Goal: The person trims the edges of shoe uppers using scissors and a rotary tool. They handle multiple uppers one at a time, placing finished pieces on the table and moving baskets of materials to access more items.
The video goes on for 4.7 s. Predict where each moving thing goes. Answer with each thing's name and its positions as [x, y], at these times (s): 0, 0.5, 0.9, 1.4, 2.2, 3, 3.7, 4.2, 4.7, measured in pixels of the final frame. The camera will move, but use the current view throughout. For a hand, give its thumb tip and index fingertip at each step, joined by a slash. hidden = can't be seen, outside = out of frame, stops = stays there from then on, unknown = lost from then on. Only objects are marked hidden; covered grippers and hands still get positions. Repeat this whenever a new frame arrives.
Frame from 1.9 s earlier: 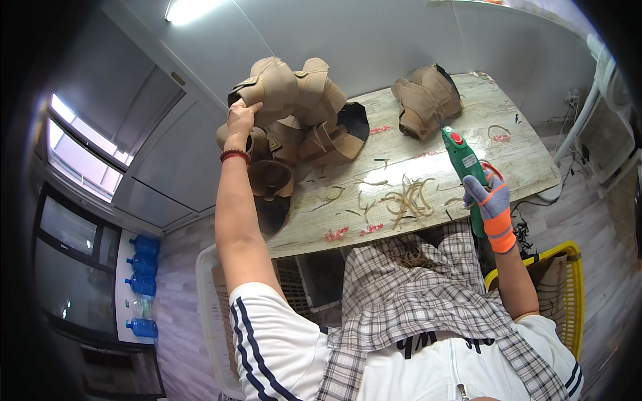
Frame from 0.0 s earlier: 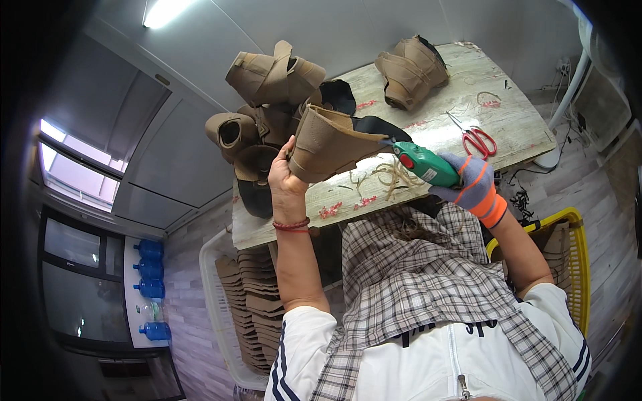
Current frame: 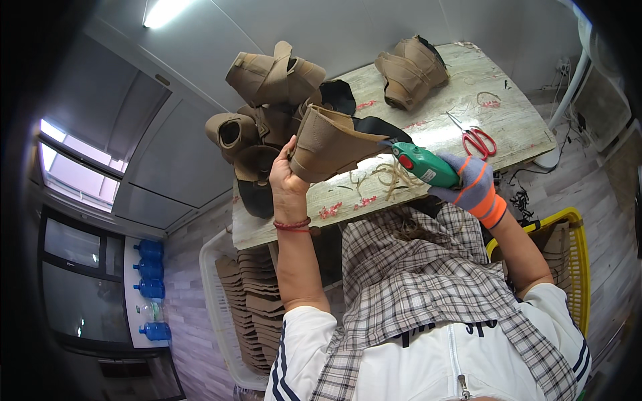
green electric trimming scissors: [424, 164] [414, 158] [412, 148] [422, 131] [477, 120] [467, 133] [440, 142] [440, 143] [455, 121]
tan shoe upper with strap: [336, 143] [338, 130] [339, 117] [354, 107] [349, 51] [360, 70] stops
small stack of tan shoe uppers: [406, 80] [406, 80] [406, 80] [406, 80] [406, 80] [396, 97] [378, 111] [371, 117] [379, 125]
left hand: [289, 137]/[301, 128] [301, 134]/[309, 119] [340, 149]/[334, 134] [375, 161]/[370, 156] [346, 72]/[334, 67] [388, 114]/[384, 104] [385, 159]/[383, 155] [388, 175]/[381, 164] [370, 169]/[368, 157]
right hand: [432, 191]/[439, 157] [422, 187]/[429, 152] [415, 175]/[423, 151] [426, 154]/[429, 148] [476, 134]/[477, 135] [463, 150]/[473, 144] [439, 162]/[446, 155] [441, 160]/[443, 159] [457, 140]/[459, 141]

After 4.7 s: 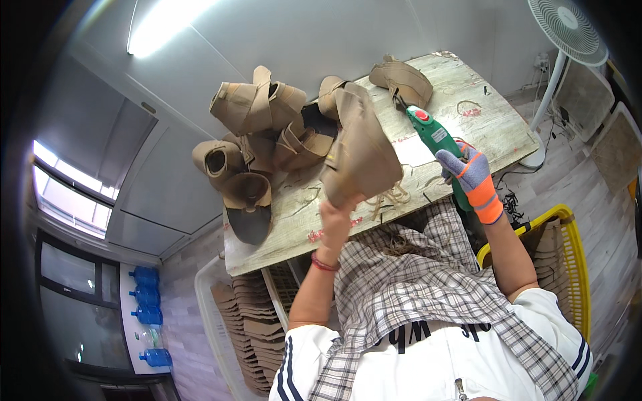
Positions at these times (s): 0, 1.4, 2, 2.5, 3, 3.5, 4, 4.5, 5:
green electric trimming scissors: [435, 136] [408, 181] [402, 169] [428, 136] [444, 135] [410, 153] [414, 147] [419, 140] [425, 152]
tan shoe upper with strap: [330, 95] [330, 95] [330, 95] [320, 81] [311, 71] [341, 124] [344, 122] [355, 130] [319, 146]
small stack of tan shoe uppers: [359, 148] [324, 169] [320, 148] [343, 98] [349, 97] stops
left hand: [354, 192]/[351, 180] [281, 168]/[292, 159] [289, 172]/[294, 153] [333, 135]/[330, 122] [312, 82]/[312, 79] [336, 144]/[333, 127] [359, 168]/[356, 161] [358, 194]/[360, 186] [279, 148]/[290, 135]
right hand: [438, 155]/[440, 155] [417, 207]/[421, 172] [407, 197]/[412, 170] [429, 161]/[431, 153] [442, 153]/[445, 148] [412, 179]/[420, 166] [417, 169]/[419, 164] [423, 159]/[425, 159] [427, 174]/[437, 153]

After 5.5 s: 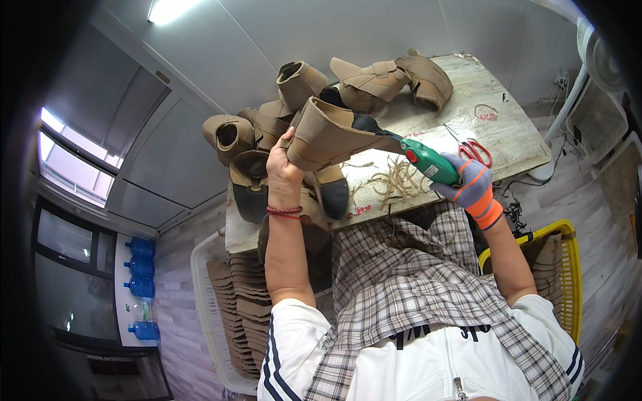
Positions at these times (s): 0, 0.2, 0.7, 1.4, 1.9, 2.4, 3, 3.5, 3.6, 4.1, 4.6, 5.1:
green electric trimming scissors: [429, 162] [428, 164] [440, 158] [447, 151] [461, 154] [483, 147] [494, 151] [463, 149] [444, 160] [415, 182] [406, 185] [393, 185]
tan shoe upper with strap: [331, 135] [337, 134] [291, 81] [273, 62] stops
thick stack of tan shoe uppers: [427, 81] [427, 81] [427, 81] [427, 81] [427, 81] [427, 81] [436, 87] [354, 143] [336, 159] [308, 178] [317, 173] [302, 165]
tan shoe upper with strap: [313, 236] [313, 236] [313, 236] [282, 228] [251, 179] [373, 82] stops
tan shoe upper with strap: [331, 188] [331, 188] [331, 188] [331, 188] [308, 115] [419, 67] stops
left hand: [288, 129]/[301, 118] [295, 127]/[308, 118] [257, 82]/[266, 71] [321, 217]/[268, 216] [288, 143]/[281, 151] [392, 88]/[388, 87] [429, 101]/[424, 94] [301, 144]/[312, 135] [283, 162]/[294, 153] [259, 186]/[268, 175] [265, 178]/[276, 168] [272, 193]/[272, 175]
right hand: [434, 186]/[444, 156] [432, 188]/[442, 156] [438, 184]/[447, 155] [446, 176]/[453, 157] [457, 176]/[467, 157] [478, 166]/[488, 154] [487, 167]/[497, 160] [463, 172]/[475, 146] [450, 183]/[459, 153] [424, 206]/[428, 172] [415, 211]/[420, 179] [401, 213]/[405, 179]

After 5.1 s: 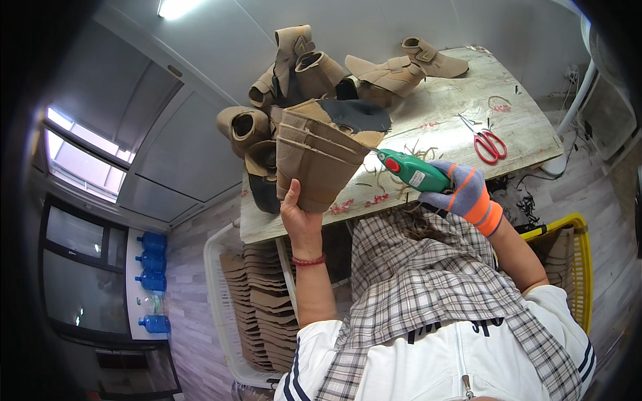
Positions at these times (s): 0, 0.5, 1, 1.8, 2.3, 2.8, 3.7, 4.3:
green electric trimming scissors: [413, 171] [410, 175] [406, 168] [413, 145] [433, 136] [430, 153] [466, 120] [475, 124]
thick stack of tan shoe uppers: [323, 152] [321, 158] [328, 155] [330, 144] [353, 144] [342, 140] [354, 81] [338, 54]
left hand: [292, 180]/[292, 163] [295, 192]/[292, 173] [317, 198]/[307, 176] [359, 202]/[357, 186] [367, 209]/[371, 191] [363, 203]/[367, 186] [359, 142]/[350, 124] [321, 52]/[324, 47]
right hand: [422, 200]/[425, 166] [420, 201]/[422, 167] [415, 194]/[418, 165] [417, 170]/[425, 152] [436, 161]/[441, 155] [434, 177]/[439, 159] [466, 137]/[468, 140] [474, 143]/[481, 136]

